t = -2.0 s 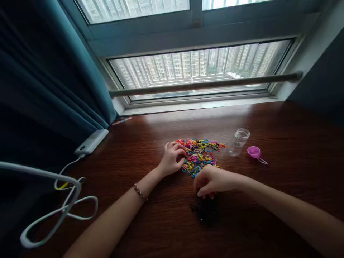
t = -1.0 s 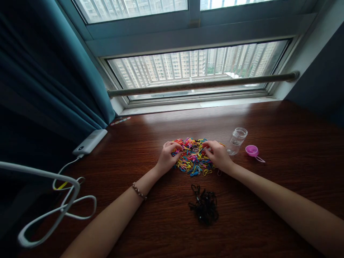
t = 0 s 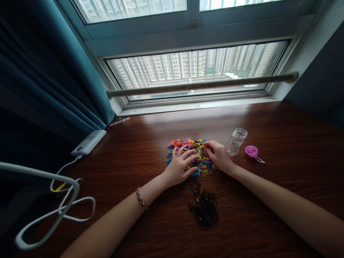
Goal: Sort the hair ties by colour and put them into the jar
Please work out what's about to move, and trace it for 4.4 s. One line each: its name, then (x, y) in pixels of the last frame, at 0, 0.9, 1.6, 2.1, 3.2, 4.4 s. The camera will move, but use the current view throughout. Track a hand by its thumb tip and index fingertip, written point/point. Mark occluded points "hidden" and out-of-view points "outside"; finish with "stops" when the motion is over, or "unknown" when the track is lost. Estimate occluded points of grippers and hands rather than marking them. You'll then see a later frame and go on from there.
small black hair tie: hidden hidden hidden (203, 153) (200, 171) hidden
left hand: (197, 169)/(200, 157) (188, 157)/(189, 156) (197, 174)/(198, 175) (194, 169)/(199, 159) (188, 157)/(189, 151) (179, 149)/(179, 148)
right hand: (207, 148)/(203, 147) (207, 149)/(202, 147) (205, 154)/(203, 157) (205, 153)/(204, 155) (205, 171)/(201, 173) (208, 153)/(199, 152)

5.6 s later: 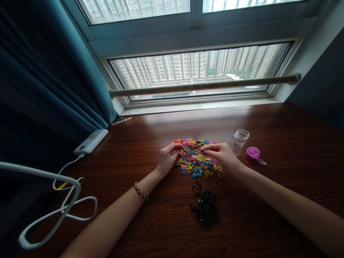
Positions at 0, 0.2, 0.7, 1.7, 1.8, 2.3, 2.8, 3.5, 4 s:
small black hair tie: (200, 150) (199, 153) (200, 190) hidden hidden hidden hidden hidden hidden
small black hair tie: hidden hidden hidden (201, 142) (201, 142) (201, 142) (201, 142) (202, 149) (198, 171)
left hand: (181, 150)/(184, 147) (180, 148)/(184, 146) (181, 148)/(183, 146) (183, 149)/(185, 145) (184, 150)/(185, 148) (185, 153)/(189, 151) (186, 153)/(187, 153) (179, 148)/(181, 147) (185, 153)/(190, 152)
right hand: (204, 152)/(201, 150) (203, 155)/(200, 153) (202, 190)/(202, 191) (203, 146)/(199, 141) (204, 146)/(199, 143) (207, 148)/(201, 147) (208, 146)/(202, 140) (204, 149)/(203, 149) (202, 173)/(200, 178)

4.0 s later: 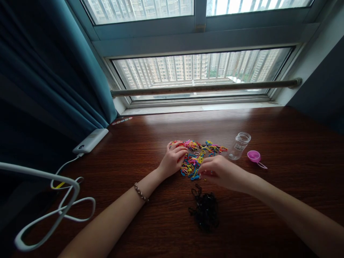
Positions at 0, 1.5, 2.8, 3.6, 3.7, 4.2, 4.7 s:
clear plastic jar: (239, 145) (245, 144) stops
left hand: (185, 155)/(190, 154) (185, 157)/(188, 157) (185, 154)/(185, 154) (184, 156)/(184, 156) (184, 156)/(184, 156) (179, 148)/(178, 148) (184, 157)/(184, 156)
right hand: (203, 176)/(201, 181) (243, 142)/(243, 130) (204, 156)/(197, 152) (208, 155)/(203, 158) (209, 155)/(205, 158) (209, 152)/(205, 152) (211, 151)/(209, 153)

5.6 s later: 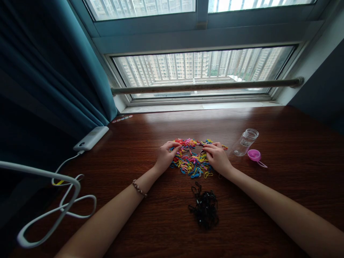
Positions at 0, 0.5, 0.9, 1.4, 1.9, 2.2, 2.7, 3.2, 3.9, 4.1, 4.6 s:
small black hair tie: hidden hidden (200, 170) (207, 193) hidden hidden hidden hidden hidden hidden hidden
small black hair tie: hidden hidden hidden (206, 147) (201, 188) hidden hidden hidden hidden hidden hidden
small black hair tie: hidden hidden hidden hidden hidden hidden (191, 156) (209, 190) hidden hidden hidden
small black hair tie: hidden hidden hidden hidden hidden hidden hidden (203, 145) (200, 143) (198, 148) (203, 206)
left hand: (181, 147)/(181, 147) (182, 149)/(182, 148) (200, 170)/(201, 171) (207, 192)/(208, 196) (186, 155)/(190, 154) (185, 153)/(189, 151) (189, 159)/(192, 159) (205, 192)/(211, 190) (185, 155)/(187, 153) (186, 155)/(188, 150) (194, 158)/(202, 152)
right hand: (207, 152)/(201, 150) (209, 149)/(204, 149) (208, 148)/(206, 148) (208, 147)/(206, 148) (202, 186)/(200, 186) (200, 157)/(192, 153) (204, 151)/(198, 142) (211, 146)/(206, 142) (207, 149)/(199, 146) (204, 151)/(199, 148) (210, 215)/(209, 215)

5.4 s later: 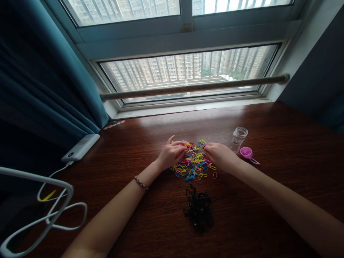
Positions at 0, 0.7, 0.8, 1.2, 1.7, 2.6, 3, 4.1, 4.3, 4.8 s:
small black hair tie: hidden hidden hidden hidden hidden hidden hidden (200, 150) (201, 149) (192, 193)
left hand: (185, 153)/(188, 151) (186, 152)/(189, 148) (186, 152)/(189, 148) (186, 149)/(186, 146) (185, 149)/(188, 144) (179, 148)/(187, 147) (185, 147)/(186, 147) (196, 164)/(203, 160) (190, 155)/(193, 154) (188, 152)/(189, 153)
right hand: (208, 153)/(207, 157) (206, 147)/(203, 148) (206, 148)/(204, 149) (207, 146)/(206, 147) (207, 149)/(204, 147) (206, 144)/(204, 142) (204, 153)/(199, 152) (203, 151)/(199, 151) (202, 150)/(199, 151) (198, 194)/(195, 197)

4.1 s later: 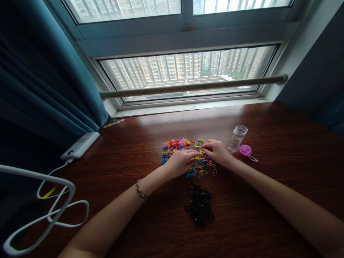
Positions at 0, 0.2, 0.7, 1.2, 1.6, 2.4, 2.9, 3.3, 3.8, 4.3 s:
small black hair tie: (200, 148) (201, 147) (193, 189) hidden hidden hidden hidden hidden hidden hidden
small black hair tie: hidden hidden hidden hidden hidden (208, 146) (204, 145) (194, 189) hidden hidden
left hand: (197, 161)/(204, 157) (191, 152)/(193, 152) (188, 150)/(189, 151) (189, 152)/(189, 153) (190, 152)/(191, 152) (190, 152)/(191, 152) (190, 151)/(191, 152) (190, 150)/(193, 149) (185, 150)/(183, 142) (183, 146)/(188, 140)
right hand: (203, 149)/(199, 149) (203, 148)/(200, 149) (199, 190)/(196, 193) (210, 152)/(211, 154) (205, 147)/(203, 146) (212, 153)/(210, 153) (206, 146)/(200, 147) (199, 181)/(194, 187) (190, 173)/(186, 159) (197, 161)/(193, 149)

